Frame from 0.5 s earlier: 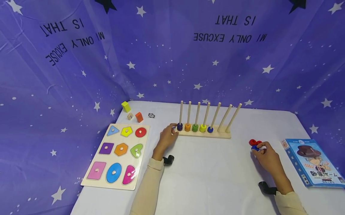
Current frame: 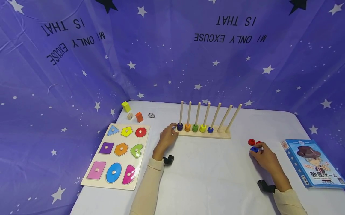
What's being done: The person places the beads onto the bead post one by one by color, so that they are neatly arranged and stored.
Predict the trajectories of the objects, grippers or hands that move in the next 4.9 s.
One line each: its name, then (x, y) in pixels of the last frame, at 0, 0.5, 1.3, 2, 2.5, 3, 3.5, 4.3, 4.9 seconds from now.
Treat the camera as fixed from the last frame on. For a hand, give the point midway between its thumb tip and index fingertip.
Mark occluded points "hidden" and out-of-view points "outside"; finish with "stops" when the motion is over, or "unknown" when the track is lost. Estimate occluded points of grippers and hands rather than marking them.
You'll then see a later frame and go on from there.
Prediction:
blue wooden bead: (254, 150) (248, 126) (221, 102) (211, 127) stops
red wooden bead: (259, 143) (259, 143) (259, 143) (259, 143) (259, 143) (260, 144) (261, 130) (233, 103) (218, 129)
right hand: (254, 149) (247, 126) (218, 101) (244, 106) (258, 140) (258, 145) (261, 129) (230, 104) (242, 104)

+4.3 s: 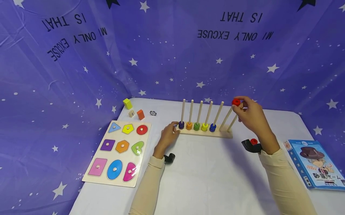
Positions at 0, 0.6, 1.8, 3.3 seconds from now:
red wooden bead: (236, 102) (220, 129) stops
red wooden bead: (253, 142) (253, 142) (253, 141) (235, 102)
right hand: (233, 103) (245, 103) (251, 141) (234, 102)

